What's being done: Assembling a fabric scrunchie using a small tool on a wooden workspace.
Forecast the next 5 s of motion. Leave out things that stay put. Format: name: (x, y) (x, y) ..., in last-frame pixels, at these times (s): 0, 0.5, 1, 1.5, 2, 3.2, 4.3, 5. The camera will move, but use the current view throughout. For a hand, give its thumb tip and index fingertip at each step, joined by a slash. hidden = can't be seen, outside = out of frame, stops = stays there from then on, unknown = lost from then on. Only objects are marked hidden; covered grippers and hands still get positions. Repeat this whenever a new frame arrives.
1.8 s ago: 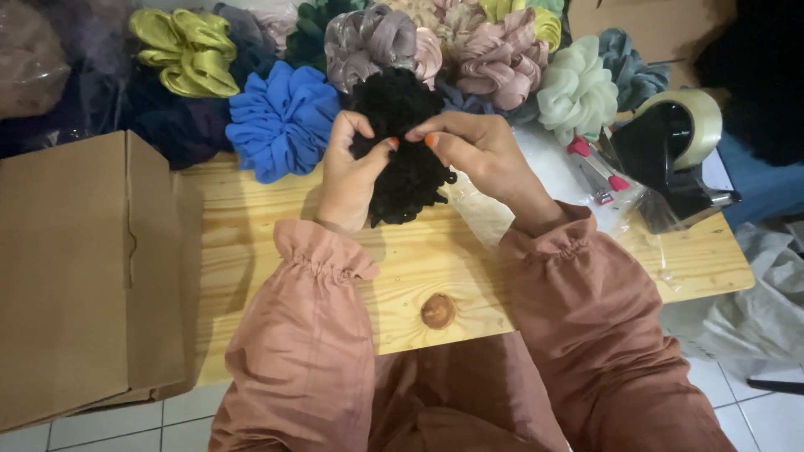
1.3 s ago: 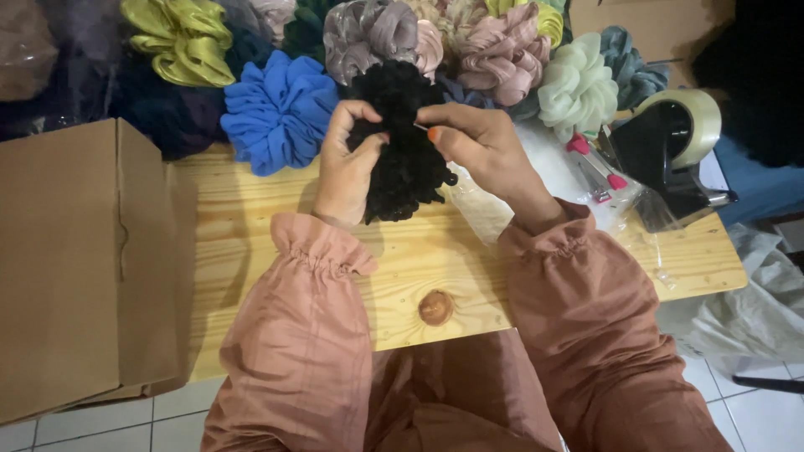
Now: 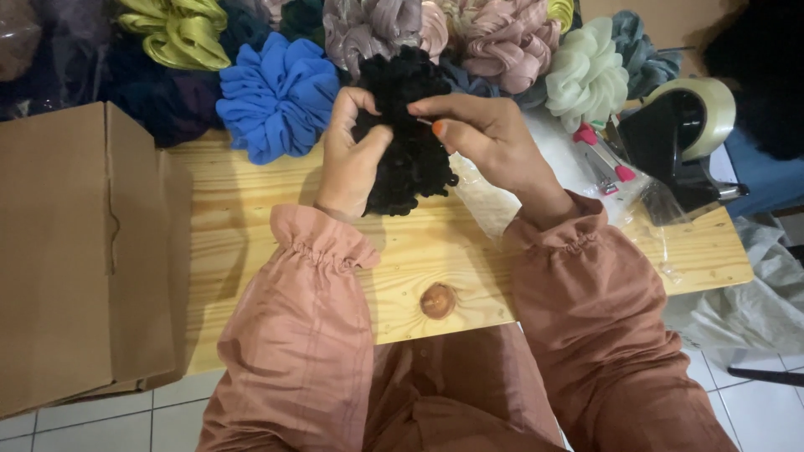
left hand: (385, 126)/(375, 111) (392, 113)/(372, 116) (374, 122)/(350, 91) (395, 121)/(389, 115) (398, 136)/(389, 129) (385, 114)/(370, 105) (357, 119)/(369, 113) (370, 101)/(379, 92)
right hand: (439, 124)/(414, 105) (436, 123)/(414, 113) (438, 123)/(419, 129) (451, 119)/(421, 116) stops

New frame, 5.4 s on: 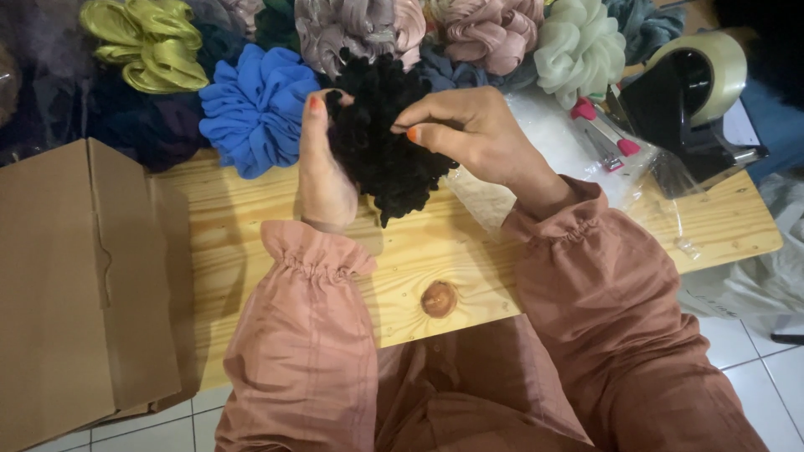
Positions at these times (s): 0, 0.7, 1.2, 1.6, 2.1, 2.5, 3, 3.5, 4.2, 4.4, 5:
black ruffled scrunchie: (387, 136) (390, 124) (394, 123) (390, 129) (394, 131) (395, 130) (395, 128) (392, 127) (388, 128) (384, 130) (359, 111)
small thin metal tool: (403, 128) (413, 114) (417, 101) (414, 110) (416, 107) (416, 101) (417, 103) (413, 121) (411, 112) (409, 118) (365, 86)
left hand: (312, 103)/(346, 104) (360, 142)/(354, 118) (376, 144)/(363, 132) (360, 117)/(337, 135) (364, 131)/(346, 126) (361, 136)/(347, 127) (362, 134)/(365, 120) (362, 117)/(343, 128) (349, 118)/(341, 96) (358, 107)/(343, 108) (331, 123)/(320, 100)
right hand: (411, 130)/(397, 128) (424, 115)/(405, 116) (426, 100)/(408, 103) (424, 110)/(406, 112) (424, 107)/(410, 110) (427, 100)/(408, 106) (430, 105)/(413, 106) (416, 121)/(402, 114) (421, 117)/(404, 109) (416, 123)/(401, 111) (379, 84)/(355, 82)

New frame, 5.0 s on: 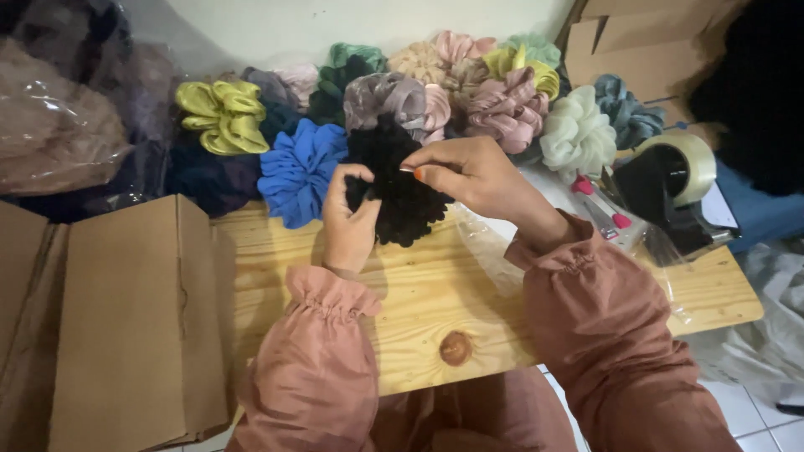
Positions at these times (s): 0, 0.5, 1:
left hand: (371, 189)/(366, 171) (386, 184)/(365, 184) (396, 195)/(378, 190)

